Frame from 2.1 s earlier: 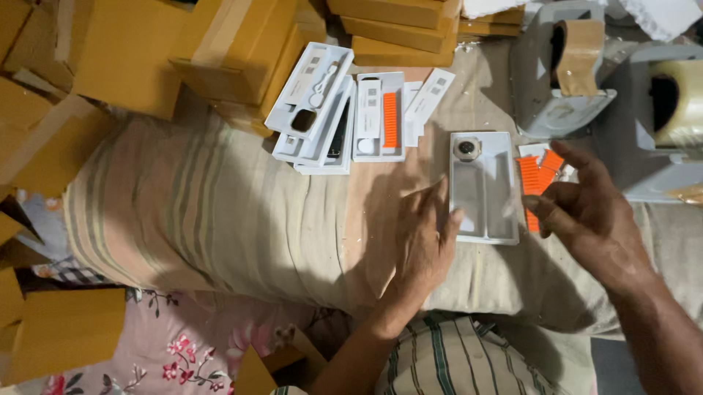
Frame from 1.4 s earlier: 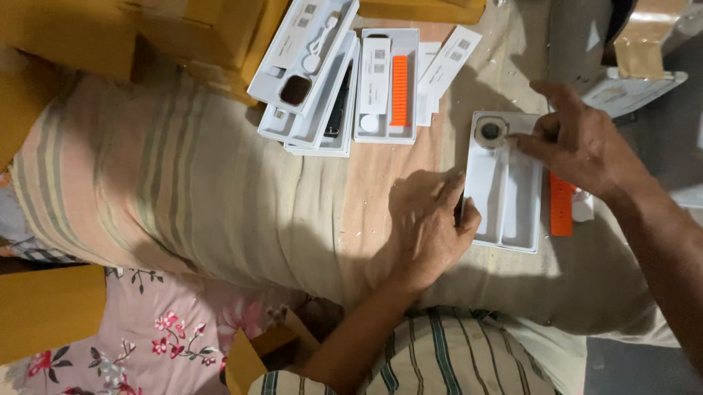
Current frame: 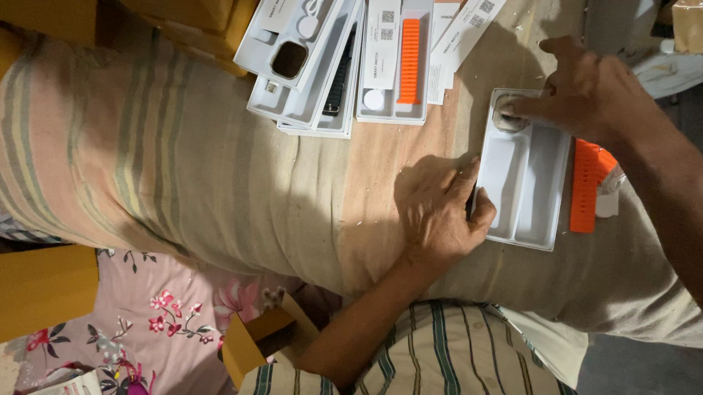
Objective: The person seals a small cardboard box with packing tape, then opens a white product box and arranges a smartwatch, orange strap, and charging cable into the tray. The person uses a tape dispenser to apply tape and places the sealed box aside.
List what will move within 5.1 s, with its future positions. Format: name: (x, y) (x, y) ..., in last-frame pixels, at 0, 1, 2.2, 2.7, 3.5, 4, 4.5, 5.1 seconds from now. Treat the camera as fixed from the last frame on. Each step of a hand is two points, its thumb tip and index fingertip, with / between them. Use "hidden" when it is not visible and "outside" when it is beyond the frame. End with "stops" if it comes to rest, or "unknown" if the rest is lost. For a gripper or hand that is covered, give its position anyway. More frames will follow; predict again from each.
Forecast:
left hand: (483, 195)/(473, 162) (494, 178)/(484, 107) (502, 160)/(491, 95) (497, 155)/(485, 95) (496, 158)/(489, 94) (490, 162)/(486, 101) (496, 162)/(488, 93) (496, 168)/(484, 102)
right hand: (510, 116)/(557, 49) (504, 116)/(550, 64) (532, 71)/(550, 54) (524, 93)/(547, 56) (499, 155)/(506, 110) (496, 159)/(518, 98) (499, 167)/(541, 111) (512, 174)/(533, 132)

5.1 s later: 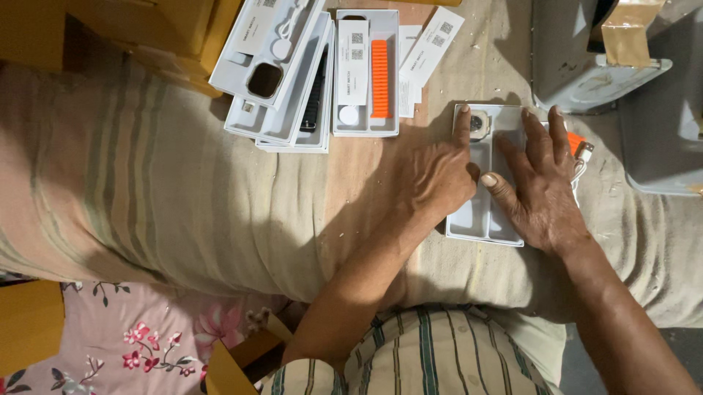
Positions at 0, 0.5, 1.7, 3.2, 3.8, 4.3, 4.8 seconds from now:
white compartment tray with smartwatch: (488, 174) (488, 175) (498, 176) (508, 180) (501, 182) (516, 184) (507, 179)
left hand: (468, 174)/(452, 114) (462, 170)/(456, 105) (524, 190)/(492, 116) (522, 150)/(508, 110) (503, 168)/(475, 121) (550, 188)/(536, 137) (547, 124)/(517, 83)
right hand: (483, 179)/(498, 140) (465, 155)/(500, 142) (555, 165)/(532, 156) (571, 170)/(563, 166) (532, 184)/(544, 163) (529, 256)/(548, 234) (514, 252)/(536, 236)

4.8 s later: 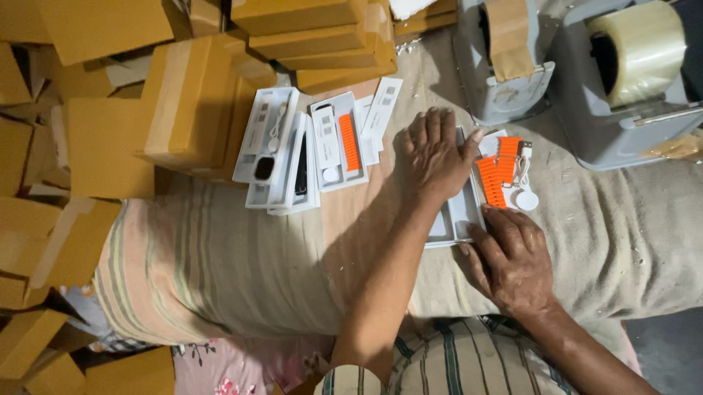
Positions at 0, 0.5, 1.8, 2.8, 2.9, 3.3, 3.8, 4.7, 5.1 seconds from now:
left hand: (477, 134)/(447, 110) (456, 114)/(435, 113) (457, 116)/(427, 113) (403, 134)/(390, 120) (409, 131)/(393, 119) (458, 113)/(431, 91) (444, 117)/(423, 90) (601, 80)/(583, 125) (646, 31)/(612, 77)
right hand: (466, 247)/(475, 228) (462, 248)/(474, 226) (462, 245)/(472, 222) (464, 250)/(475, 228) (464, 250)/(475, 229) (462, 248)/(473, 224) (463, 251)/(475, 220) (698, 80)/outside (674, 81)/outside

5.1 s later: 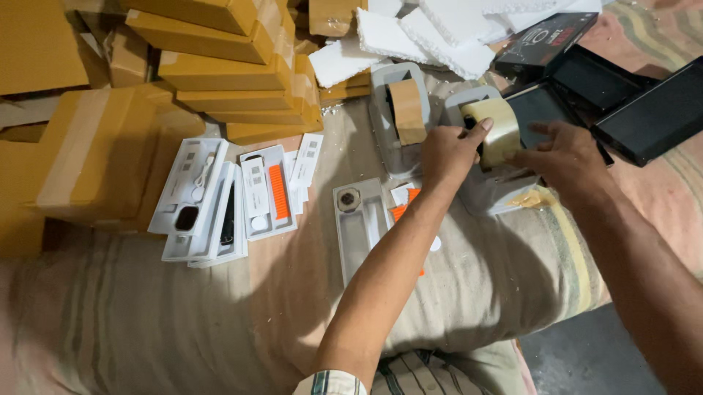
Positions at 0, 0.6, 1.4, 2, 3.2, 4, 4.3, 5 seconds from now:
white charging cable: (435, 241) (435, 241) (435, 241) (435, 241) (435, 241) (427, 219) (348, 237) (306, 254)
piece of clear tape: hidden (512, 193) (518, 203) (514, 215) (433, 258) (531, 293) (465, 283) (417, 283)
left hand: (491, 123)/(477, 152) (467, 158)/(465, 171) (511, 188)/(495, 230) (519, 195)/(517, 207) (349, 267)/(323, 248) (430, 224)/(420, 224) (353, 248)/(339, 254) (288, 246)/(296, 235)
right hand: (512, 158)/(530, 130) (525, 198)/(550, 170) (534, 201)/(556, 174) (526, 202)/(549, 175) (460, 260)/(465, 226) (555, 294)/(570, 270) (488, 285)/(494, 258) (432, 274)/(441, 247)

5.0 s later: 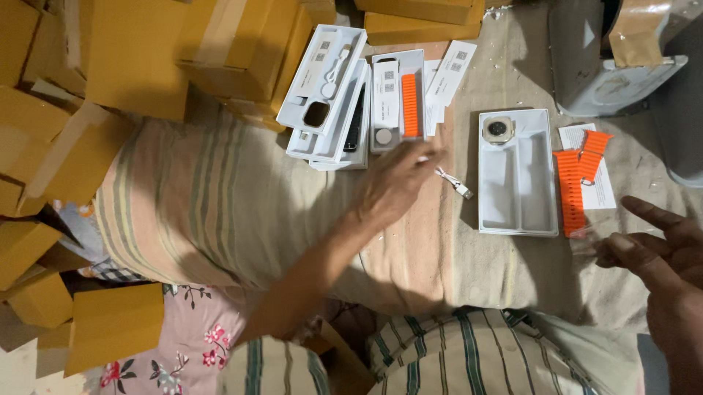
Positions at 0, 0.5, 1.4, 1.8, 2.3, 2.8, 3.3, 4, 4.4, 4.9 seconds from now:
white charging cable: (448, 178) (459, 159) (445, 171) (459, 168) (450, 171) (449, 154) stops
piece of clear tape: (583, 244) (581, 232) (535, 188) (542, 191) (536, 188) (530, 171) (498, 161) (493, 167) hidden hidden
left hand: (429, 165)/(442, 153) (475, 171)/(461, 170) (453, 180)/(442, 178) (466, 180)/(467, 186) (445, 173)/(448, 172) (437, 171)/(436, 172) (441, 173)/(440, 170) (441, 175)/(441, 172) (445, 178)/(447, 170) (478, 216)/(480, 186)
right hand: (621, 238)/(634, 209) (618, 231)/(626, 198) (557, 185)/(573, 155) (569, 188)/(581, 159) (562, 185)/(574, 159) (543, 159)/(561, 113) (505, 163)/(505, 104) (500, 165)/(500, 118) (493, 174)/(504, 121) (484, 170)/(499, 125)

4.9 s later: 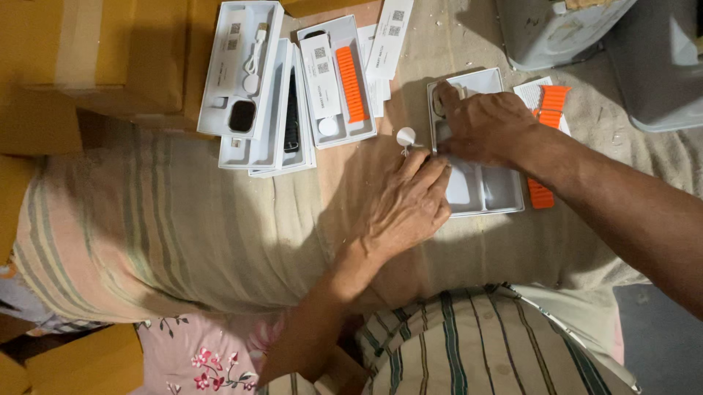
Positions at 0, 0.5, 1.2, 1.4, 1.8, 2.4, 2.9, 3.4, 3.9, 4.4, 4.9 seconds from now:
white charging cable: (406, 143) (406, 143) (406, 143) (406, 143) (420, 145) (439, 148) (456, 151) (474, 153) (475, 160) (456, 166) (456, 164)
left hand: (445, 200)/(442, 167) (464, 188)/(440, 190) (466, 164)/(447, 158) (445, 161)/(443, 157) (445, 169)/(444, 164) (452, 171)/(450, 170) (441, 172)/(438, 171) (439, 157)/(434, 158) (432, 155)/(428, 157) (426, 153)/(424, 156) (433, 154)/(428, 150)
right hand: (444, 147)/(452, 93) (454, 149)/(454, 79) (427, 118)/(438, 85) (421, 120)/(434, 89) (406, 131)/(411, 71) (393, 153)/(392, 135) (446, 129)/(472, 119) (453, 138)/(476, 131) (449, 144)/(472, 142) (451, 150)/(466, 148) (458, 196)/(461, 172)

